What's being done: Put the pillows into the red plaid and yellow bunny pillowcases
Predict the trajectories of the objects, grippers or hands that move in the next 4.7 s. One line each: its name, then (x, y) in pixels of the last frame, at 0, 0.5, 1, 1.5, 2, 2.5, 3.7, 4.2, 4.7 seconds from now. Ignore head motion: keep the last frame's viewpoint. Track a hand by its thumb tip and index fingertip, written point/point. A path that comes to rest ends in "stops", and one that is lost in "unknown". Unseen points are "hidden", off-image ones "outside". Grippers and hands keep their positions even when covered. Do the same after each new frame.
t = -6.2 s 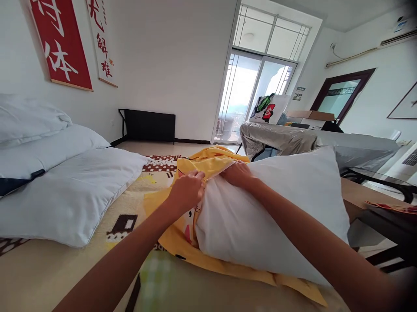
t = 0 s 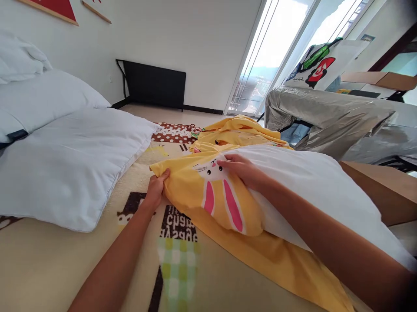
yellow bunny pillowcase: (218, 201) (211, 203) (228, 215) (214, 205) (211, 211) stops
left hand: (172, 168)/(171, 168) (170, 163)/(168, 161) (162, 167)/(160, 165) (163, 168)/(162, 169) (160, 173)/(160, 173) (167, 175)/(167, 171) (159, 171)/(161, 163) (159, 170)/(163, 163) unknown
right hand: (214, 166)/(213, 167) (251, 246)/(247, 238) (274, 228)/(289, 234) (216, 159)/(213, 160) (176, 167)/(170, 166) (175, 163)/(173, 166) (173, 175)/(177, 178) (165, 169)/(169, 170) (164, 165)/(166, 165)

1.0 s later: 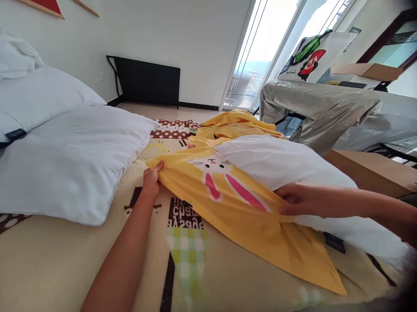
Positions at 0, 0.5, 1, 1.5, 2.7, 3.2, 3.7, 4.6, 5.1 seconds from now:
yellow bunny pillowcase: (231, 201) (218, 193) (215, 198) stops
left hand: (165, 161)/(162, 159) (167, 161)/(165, 162) (164, 165)/(164, 165) (171, 167)/(170, 164) (163, 163)/(164, 156) (163, 163)/(166, 156) unknown
right hand: (275, 207)/(288, 212) (218, 149)/(215, 151) (178, 160)/(172, 159) (178, 156)/(176, 158) (177, 167)/(180, 170) (169, 161)/(171, 163) (168, 158)/(169, 158) (173, 160)/(171, 162) (169, 156)/(168, 158)

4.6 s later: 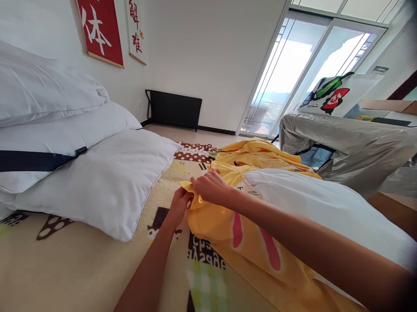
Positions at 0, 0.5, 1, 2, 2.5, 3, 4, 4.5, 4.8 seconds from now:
left hand: (197, 192)/(194, 191) (196, 194)/(194, 186) (199, 191)/(199, 190) (190, 193)/(196, 184) (188, 189)/(191, 180) (187, 187)/(191, 178) (191, 187)/(193, 186) (186, 194)/(187, 194) (189, 193)/(187, 194)
right hand: (200, 186)/(198, 187) (197, 181)/(195, 183) (198, 192)/(190, 181) (223, 217)/(224, 221) (244, 223)/(243, 228) (192, 186)/(195, 190) (194, 186)/(190, 188) (195, 190)/(195, 192) (190, 190)/(192, 192)

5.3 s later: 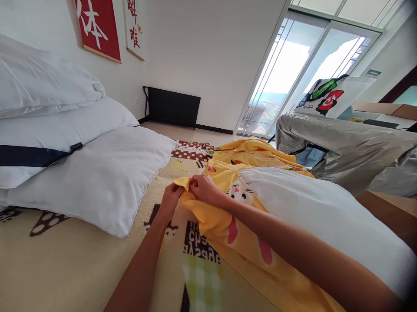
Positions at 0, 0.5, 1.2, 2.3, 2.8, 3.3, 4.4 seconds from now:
yellow bunny pillowcase: (235, 231) (235, 231) (234, 231) (234, 225) (259, 231) (268, 251) (253, 243)
white pillow: (319, 212) (319, 212) (319, 212) (319, 212) (319, 212) (384, 243) (377, 273)
left hand: (188, 186)/(189, 182) (189, 186)/(189, 182) (184, 192)/(184, 188) (186, 193)/(182, 195) (200, 160)/(197, 162) (166, 155)/(166, 160) (155, 188)/(153, 190)
right hand: (191, 186)/(190, 188) (192, 186)/(192, 188) (191, 187)/(190, 189) (303, 221)/(283, 209) (309, 298)/(289, 285) (376, 308)/(351, 300) (383, 275)/(348, 256)

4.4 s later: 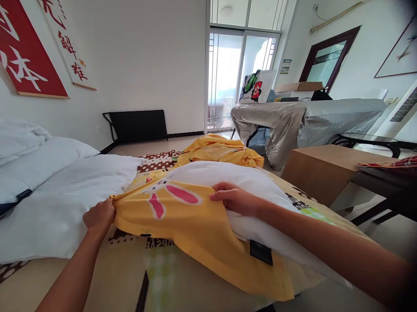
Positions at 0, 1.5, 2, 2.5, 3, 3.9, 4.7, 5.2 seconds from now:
yellow bunny pillowcase: (186, 217) (169, 217) (171, 218) (174, 211) (169, 216) (160, 235) (151, 156) (152, 187)
white pillow: (254, 204) (239, 201) (244, 200) (244, 199) (248, 204) (247, 219) (247, 155) (246, 170)
right hand: (207, 201)/(211, 199) (174, 194)/(171, 194) (171, 189)/(172, 194) (180, 183)/(179, 187) (188, 191)/(186, 190) (186, 178)/(188, 176) (204, 129)/(201, 128) (188, 178)/(190, 176)

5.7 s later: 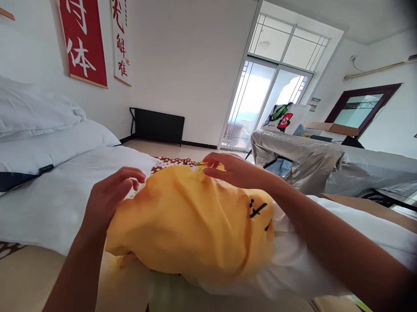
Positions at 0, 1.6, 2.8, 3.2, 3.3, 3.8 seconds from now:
yellow bunny pillowcase: (192, 221) (193, 217) (194, 213) (194, 203) (195, 201) (187, 186)
white pillow: (306, 247) (288, 241) (284, 240) (300, 235) (305, 233) (280, 201)
left hand: (138, 179)/(145, 181) (133, 201)/(134, 196) (120, 196)/(127, 183) unknown
right hand: (203, 171)/(205, 169) (215, 179)/(222, 177) (235, 156)/(232, 161) unknown

